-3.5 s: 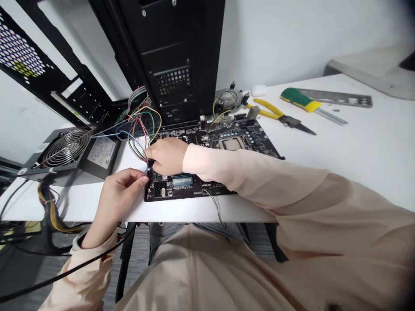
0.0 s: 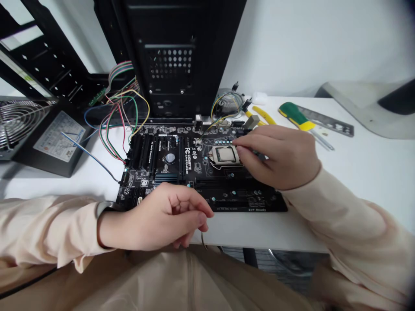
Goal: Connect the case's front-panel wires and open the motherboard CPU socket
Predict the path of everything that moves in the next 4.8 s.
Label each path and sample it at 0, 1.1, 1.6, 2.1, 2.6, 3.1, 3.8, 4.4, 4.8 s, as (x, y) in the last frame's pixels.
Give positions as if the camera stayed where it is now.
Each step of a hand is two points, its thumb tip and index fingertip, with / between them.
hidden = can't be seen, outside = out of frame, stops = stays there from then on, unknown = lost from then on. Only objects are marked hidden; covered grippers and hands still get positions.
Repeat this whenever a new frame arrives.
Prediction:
left hand: (208, 225)/(209, 223) (221, 254)/(213, 243) (227, 253)/(208, 231) (225, 238)/(194, 231) (224, 239)/(191, 232) (226, 247)/(196, 238) (220, 245)/(188, 231) (201, 254)/(185, 241) (202, 247)/(192, 241)
right hand: (238, 145)/(232, 149) (237, 147)/(234, 149) (235, 149)/(231, 152) (233, 150)/(230, 153) (232, 151)/(229, 154) (231, 153)/(228, 155) stops

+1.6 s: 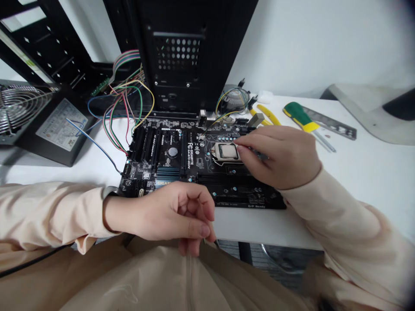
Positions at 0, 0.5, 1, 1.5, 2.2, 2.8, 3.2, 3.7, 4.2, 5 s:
left hand: (227, 243)/(209, 223) (227, 229)/(195, 222) (226, 230)/(192, 223) (227, 237)/(197, 229) (221, 236)/(190, 222) (201, 245)/(186, 231) (203, 237)/(193, 232) (195, 241)/(182, 235) (184, 238)/(178, 234) (211, 221)/(209, 209)
right hand: (239, 146)/(235, 149) (237, 147)/(232, 150) (236, 148)/(231, 151) (234, 149)/(231, 151) (234, 150)/(231, 152) (233, 150)/(231, 153) (233, 150)/(230, 154) (233, 150)/(230, 154) (233, 151)/(231, 155) (252, 177)/(266, 195)

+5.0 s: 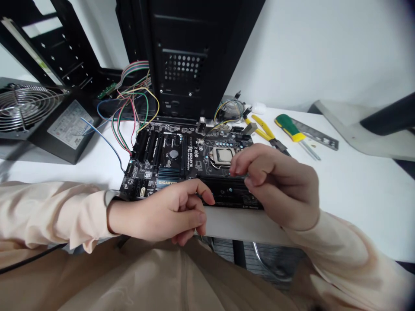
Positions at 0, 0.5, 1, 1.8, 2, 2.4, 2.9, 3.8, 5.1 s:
left hand: (210, 217)/(208, 206) (213, 218)/(209, 207) (213, 219)/(208, 210) (211, 234)/(200, 231) (210, 233)/(199, 229) (212, 233)/(205, 227) (213, 234)/(196, 230) (199, 235)/(191, 230) (198, 234)/(188, 234)
right hand: (247, 177)/(258, 192) (242, 184)/(255, 196) (223, 195)/(233, 197) (204, 233)/(221, 212) (203, 229)/(220, 213) (204, 207)/(215, 218) (201, 213)/(216, 227) (198, 215)/(212, 231) (199, 214)/(206, 228)

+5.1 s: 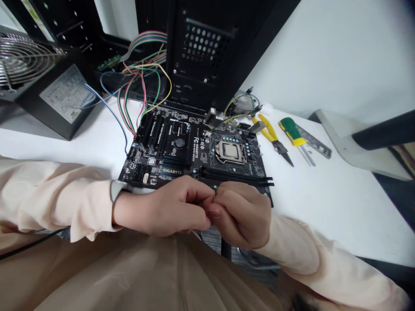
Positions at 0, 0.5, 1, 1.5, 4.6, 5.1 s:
left hand: (207, 224)/(196, 223) (222, 221)/(204, 226) (218, 221)/(199, 225) (221, 224)/(200, 225) (214, 229)/(249, 238) (213, 232)/(238, 257)
right hand: (209, 205)/(214, 219) (212, 201)/(215, 217) (213, 201)/(210, 214) (213, 206)/(221, 225) unknown

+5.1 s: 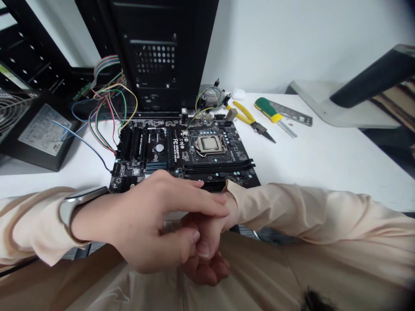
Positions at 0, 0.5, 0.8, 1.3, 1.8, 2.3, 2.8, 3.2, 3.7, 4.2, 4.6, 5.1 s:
left hand: (188, 224)/(211, 240) (190, 223)/(203, 248) (186, 213)/(210, 236) (187, 190)/(207, 189) (187, 189)/(205, 191) (188, 201)/(206, 172) (177, 211)/(212, 177) (182, 192)/(203, 188) (182, 191)/(204, 186) (192, 198)/(195, 174) (190, 195)/(191, 171) (194, 266)/(204, 254)
right hand: (204, 256)/(205, 275) (167, 254)/(184, 256) (188, 241)/(205, 273) (180, 171)/(187, 239) (176, 177)/(192, 240) (184, 174)/(190, 236) outside/(205, 260) (180, 284)/(203, 256) (183, 282)/(208, 252) (244, 80)/(259, 97) (246, 96)/(257, 108) (234, 120)/(239, 127)

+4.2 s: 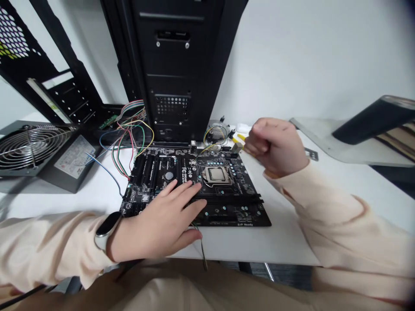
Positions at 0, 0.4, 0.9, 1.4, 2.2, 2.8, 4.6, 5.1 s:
green and yellow screwdriver: (266, 140) (266, 140) (266, 140) (266, 140) (266, 140) (266, 140) (266, 140) (279, 143)
left hand: (199, 232)/(202, 204) (197, 228)/(199, 201) outside/(212, 305) outside/(206, 305) outside/(200, 300) (194, 310)/(198, 295) unknown
right hand: (247, 128)/(262, 141) (250, 135)/(261, 146) (240, 154)/(246, 160) (235, 156)/(236, 161) (253, 145)/(254, 149) (240, 157)/(242, 161) (262, 146)/(262, 148) (265, 144)/(268, 136)

